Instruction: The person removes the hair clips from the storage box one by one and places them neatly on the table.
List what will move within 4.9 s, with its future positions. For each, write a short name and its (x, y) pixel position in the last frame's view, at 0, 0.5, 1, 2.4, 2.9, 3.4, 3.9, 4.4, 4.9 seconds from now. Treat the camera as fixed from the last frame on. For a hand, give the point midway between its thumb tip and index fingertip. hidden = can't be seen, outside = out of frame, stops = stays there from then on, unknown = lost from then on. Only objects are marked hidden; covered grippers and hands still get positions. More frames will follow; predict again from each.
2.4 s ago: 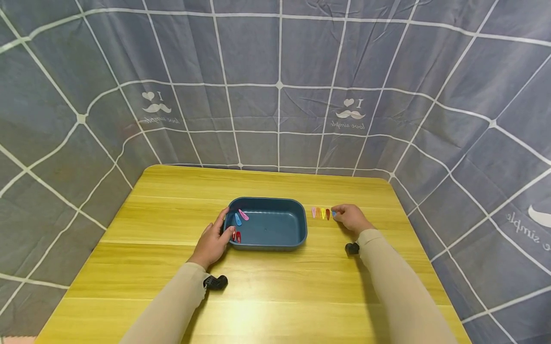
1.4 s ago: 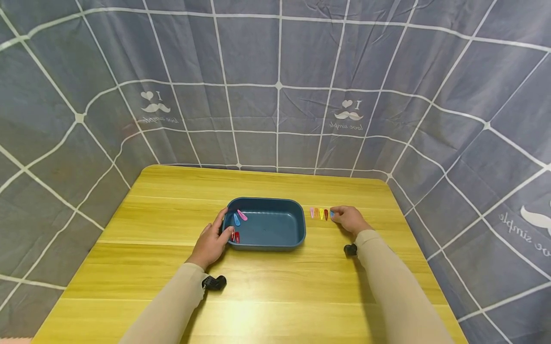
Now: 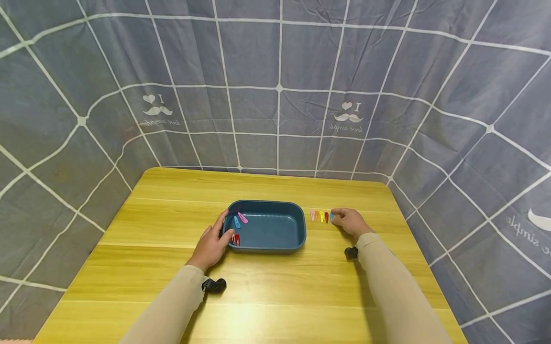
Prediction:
right hand: (329, 216) (329, 215) (323, 199) (256, 206) (249, 209) (242, 215) (236, 222) (232, 227) (233, 229)

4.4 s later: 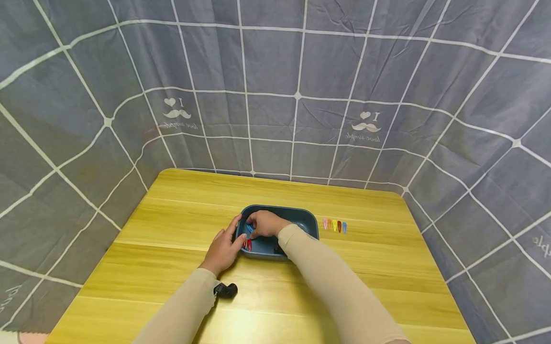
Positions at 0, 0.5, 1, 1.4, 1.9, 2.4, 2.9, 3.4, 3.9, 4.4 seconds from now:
blue hair clip: (249, 230) (252, 229) (252, 228) (252, 227) (252, 226) (260, 218) (273, 213) (288, 208) (305, 200) (331, 199)
right hand: (245, 232) (246, 233) (246, 232) (247, 229) (247, 224) (256, 221) (269, 213) (282, 207) (301, 198) (328, 197)

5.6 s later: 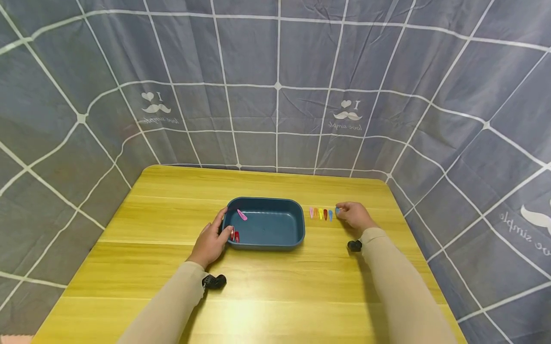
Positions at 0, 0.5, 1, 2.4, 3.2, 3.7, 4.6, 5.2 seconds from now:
right hand: (334, 210) (333, 214) (333, 213) (333, 215) (333, 215) (334, 215) (335, 213) (324, 194)

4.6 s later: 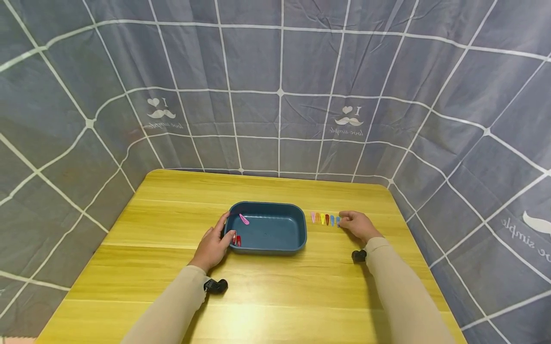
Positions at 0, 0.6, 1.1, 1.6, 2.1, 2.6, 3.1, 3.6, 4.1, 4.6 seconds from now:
right hand: (337, 217) (326, 198) (289, 199) (267, 204) (252, 211) (246, 217) (243, 223) (240, 228) stops

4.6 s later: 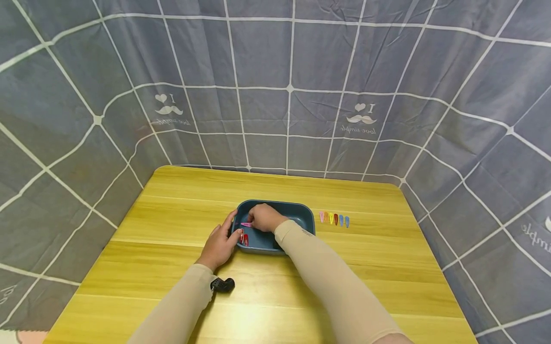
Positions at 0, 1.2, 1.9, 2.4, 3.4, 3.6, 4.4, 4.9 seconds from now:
pink hair clip: (246, 225) (261, 215) (283, 200) (309, 195) (355, 208) (357, 214) (354, 220) (354, 221)
right hand: (247, 225) (256, 214) (277, 199) (304, 195) (353, 209) (354, 215) (351, 221) (351, 220)

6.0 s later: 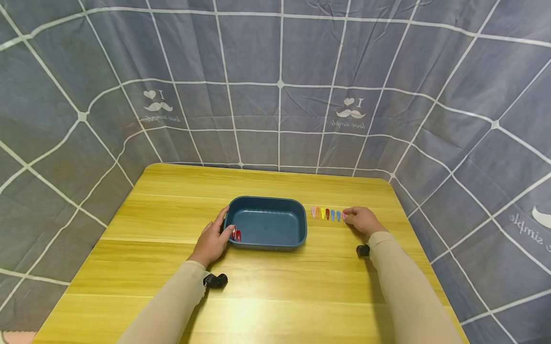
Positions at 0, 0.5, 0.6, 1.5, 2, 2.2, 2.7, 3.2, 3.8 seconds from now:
right hand: (342, 216) (342, 216) (342, 215) (309, 192) (261, 201) (252, 206) (241, 215) (235, 226) (232, 234)

